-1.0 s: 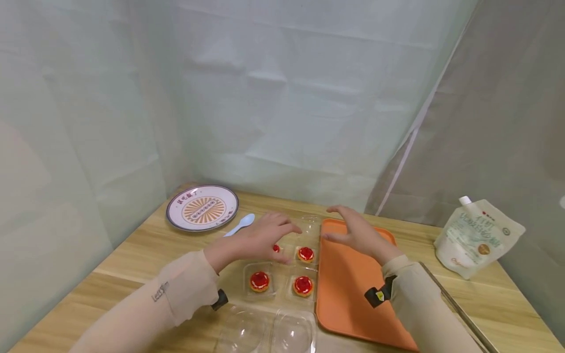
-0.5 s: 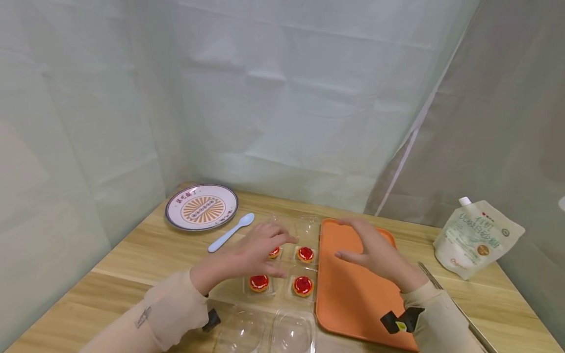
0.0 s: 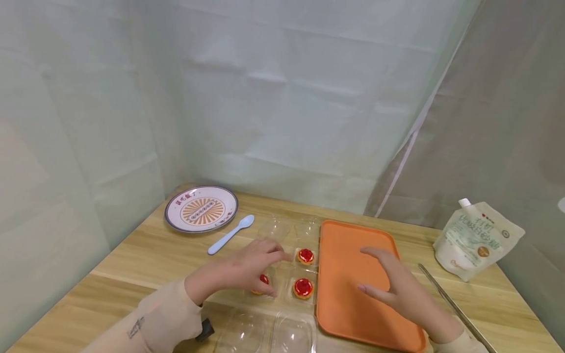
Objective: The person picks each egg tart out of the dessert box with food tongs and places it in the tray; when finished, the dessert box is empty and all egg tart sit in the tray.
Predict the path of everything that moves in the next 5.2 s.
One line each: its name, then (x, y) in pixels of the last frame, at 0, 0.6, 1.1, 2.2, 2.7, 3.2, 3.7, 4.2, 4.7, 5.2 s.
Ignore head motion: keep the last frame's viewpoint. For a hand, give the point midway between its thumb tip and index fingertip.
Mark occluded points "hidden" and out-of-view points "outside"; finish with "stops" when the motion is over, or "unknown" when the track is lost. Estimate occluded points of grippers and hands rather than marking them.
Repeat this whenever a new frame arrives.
metal food tongs: (459, 311) (459, 311) (459, 311) (459, 311) (453, 310) (455, 305) (456, 302) (457, 296) (451, 286) (436, 277)
left hand: (275, 278) (278, 282) (284, 283) (284, 282) (285, 283) (285, 283) (285, 284) stops
right hand: (351, 267) (387, 286) (415, 288) (440, 305) (443, 311) (449, 310) (450, 304) (452, 298) (445, 292) (431, 287)

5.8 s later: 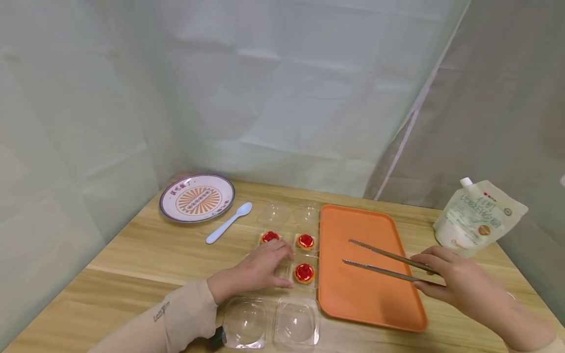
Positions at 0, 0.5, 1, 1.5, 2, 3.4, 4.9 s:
metal food tongs: (411, 269) (383, 278) (370, 277) (362, 275) (357, 272) (386, 264) (426, 303)
red-topped egg tart: (304, 273) (304, 273) (304, 273) (304, 273) (304, 273) (322, 257) (363, 278)
right hand: (399, 277) (372, 284) (357, 283) (347, 279) (343, 277) (365, 271) (411, 310)

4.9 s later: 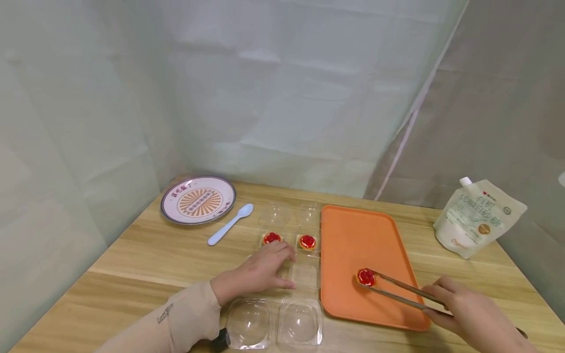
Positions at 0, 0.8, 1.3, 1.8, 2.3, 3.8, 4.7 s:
metal food tongs: (428, 302) (437, 309) (434, 297) (400, 276) (367, 269) (317, 269) (323, 269)
left hand: (285, 275) (285, 274) (271, 267) (251, 268) (248, 272) stops
right hand: (414, 309) (420, 314) (419, 302) (382, 280) (352, 275) (306, 276) (308, 272)

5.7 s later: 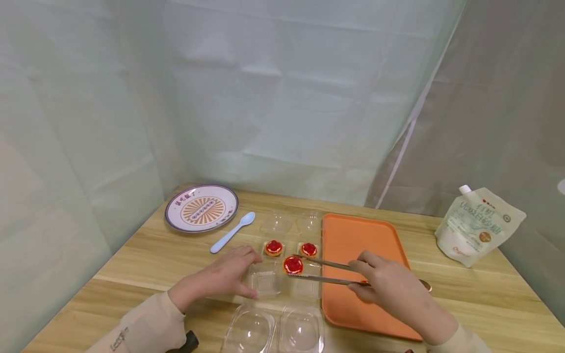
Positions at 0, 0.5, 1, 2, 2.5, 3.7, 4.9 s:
metal food tongs: (358, 276) (373, 280) (389, 286) (409, 305) (408, 307) (397, 272) (369, 244)
red-topped egg tart: (293, 266) (310, 265) (323, 267) (343, 284) stops
left hand: (251, 280) (251, 280) (251, 280) (251, 280) (251, 280) (265, 254) (293, 246)
right hand: (339, 281) (356, 285) (371, 292) (391, 310) (391, 313) (382, 277) (352, 249)

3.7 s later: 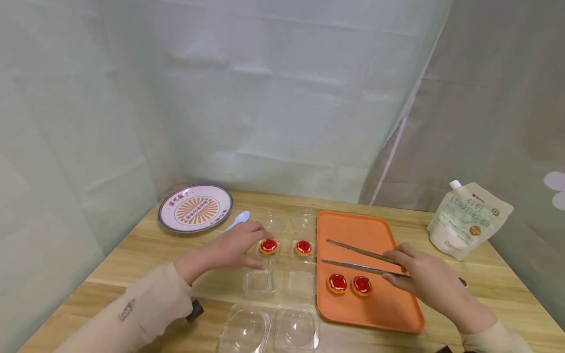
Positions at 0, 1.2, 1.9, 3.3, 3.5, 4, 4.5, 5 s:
metal food tongs: (390, 267) (363, 240) (355, 241) (377, 251) (383, 254) (399, 265) (412, 273) (412, 279)
red-topped egg tart: (303, 248) (303, 248) (304, 246) (322, 241) (327, 242) (341, 251) (351, 259) (352, 263)
left hand: (260, 252) (287, 244) stops
right hand: (375, 272) (346, 246) (339, 246) (363, 255) (368, 257) (382, 269) (393, 277) (395, 282)

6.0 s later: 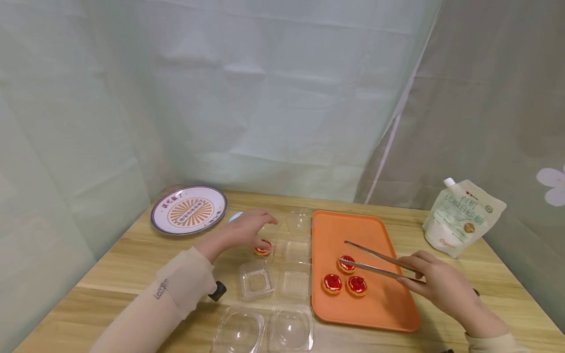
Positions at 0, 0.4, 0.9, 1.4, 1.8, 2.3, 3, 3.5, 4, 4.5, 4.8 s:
metal food tongs: (403, 271) (389, 263) (362, 251) (336, 246) (321, 244) (314, 242) (312, 243) (313, 243) (318, 242) (334, 243) (345, 245)
red-topped egg tart: (262, 247) (262, 247) (262, 247) (262, 247) (262, 247) (262, 247) (263, 247) (263, 247) (266, 243) (278, 236) (287, 235)
left hand: (265, 236) (249, 237) (243, 241) (243, 242) stops
right hand: (389, 274) (374, 267) (346, 257) (320, 250) (306, 248) (298, 248) (296, 247) (297, 248) (301, 248) (317, 247) (329, 249)

